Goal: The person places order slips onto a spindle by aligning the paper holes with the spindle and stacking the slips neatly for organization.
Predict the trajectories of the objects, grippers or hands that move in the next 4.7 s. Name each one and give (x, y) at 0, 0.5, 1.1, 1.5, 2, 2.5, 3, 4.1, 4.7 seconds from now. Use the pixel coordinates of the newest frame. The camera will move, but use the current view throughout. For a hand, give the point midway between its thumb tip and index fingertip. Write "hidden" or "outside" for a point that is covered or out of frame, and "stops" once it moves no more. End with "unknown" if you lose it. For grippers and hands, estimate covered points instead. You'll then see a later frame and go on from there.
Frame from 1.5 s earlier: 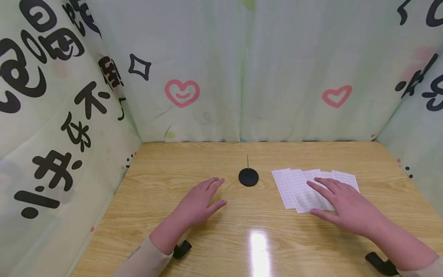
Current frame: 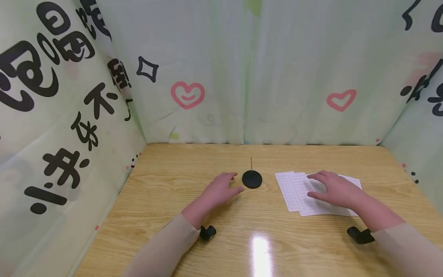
white lined order slip: (304, 194) (304, 194) (304, 194) (304, 194) (304, 194) (304, 194) (305, 193) (304, 188) (299, 186)
left hand: (246, 179) (252, 177) stops
right hand: (311, 185) (307, 181) (306, 179) (305, 179) (304, 180) (305, 182) (304, 178) (308, 168) (306, 166)

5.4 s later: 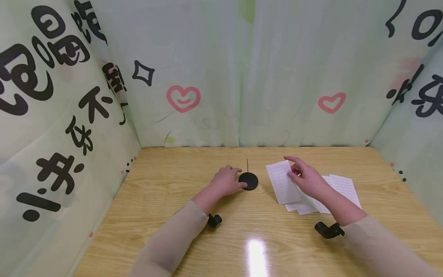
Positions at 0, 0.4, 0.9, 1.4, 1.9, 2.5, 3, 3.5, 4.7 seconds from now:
white lined order slip: (284, 182) (275, 180) (265, 177) (258, 174) (256, 175) (254, 174) (254, 174) (253, 176) (255, 187)
left hand: (250, 176) (248, 170) (250, 162) (252, 157) (253, 159) (254, 159) (253, 158) (252, 157) (250, 169)
right hand: (291, 164) (282, 161) (275, 158) (269, 156) (268, 157) (266, 157) (266, 157) (266, 157) (263, 166)

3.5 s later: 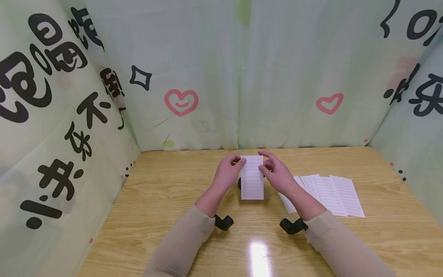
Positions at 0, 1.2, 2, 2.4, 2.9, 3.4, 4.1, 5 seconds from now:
white lined order slip: (252, 178) (255, 191) (260, 197) (262, 197) (263, 202) stops
white lined order slip: (298, 182) (298, 182) (298, 182) (298, 182) (298, 182) (298, 182) (313, 200) (312, 199)
left hand: (251, 159) (249, 170) (250, 181) stops
right hand: (264, 159) (262, 168) (262, 178) (263, 179) (269, 181) (290, 181) (302, 181) (301, 186)

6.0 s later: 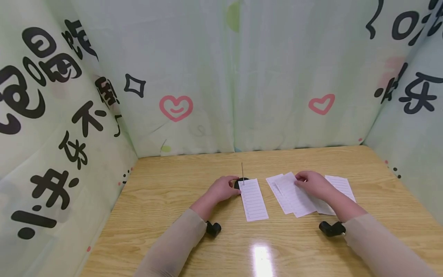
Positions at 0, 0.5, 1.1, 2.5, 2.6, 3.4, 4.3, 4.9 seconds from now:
white lined order slip: (295, 195) (293, 192) (275, 186) (254, 180) stops
left hand: (245, 184) (246, 184) (246, 184) (241, 161) (242, 160) (247, 162) stops
right hand: (299, 181) (298, 177) (283, 170) (265, 165) stops

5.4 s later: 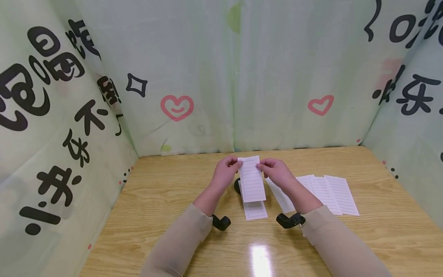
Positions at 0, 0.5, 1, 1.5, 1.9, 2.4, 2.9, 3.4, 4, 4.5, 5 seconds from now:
white lined order slip: (252, 179) (250, 187) (251, 197) (256, 199) (257, 200) (254, 203) stops
left hand: (247, 161) (247, 171) (246, 180) stops
right hand: (262, 165) (262, 174) (262, 183) (264, 188) (264, 188) (275, 184) (289, 181) (286, 179) (286, 181) (289, 182) (290, 179)

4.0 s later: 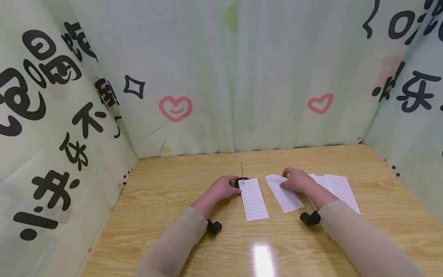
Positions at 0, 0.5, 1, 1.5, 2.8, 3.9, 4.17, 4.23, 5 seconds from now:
white lined order slip: (284, 193) (283, 192) (281, 193) (278, 188) (254, 184) (250, 182) stops
left hand: (246, 183) (246, 183) (246, 183) (246, 183) (245, 170) (248, 161) stops
right hand: (286, 181) (289, 182) (291, 179) (289, 172) (268, 167) (263, 166) stops

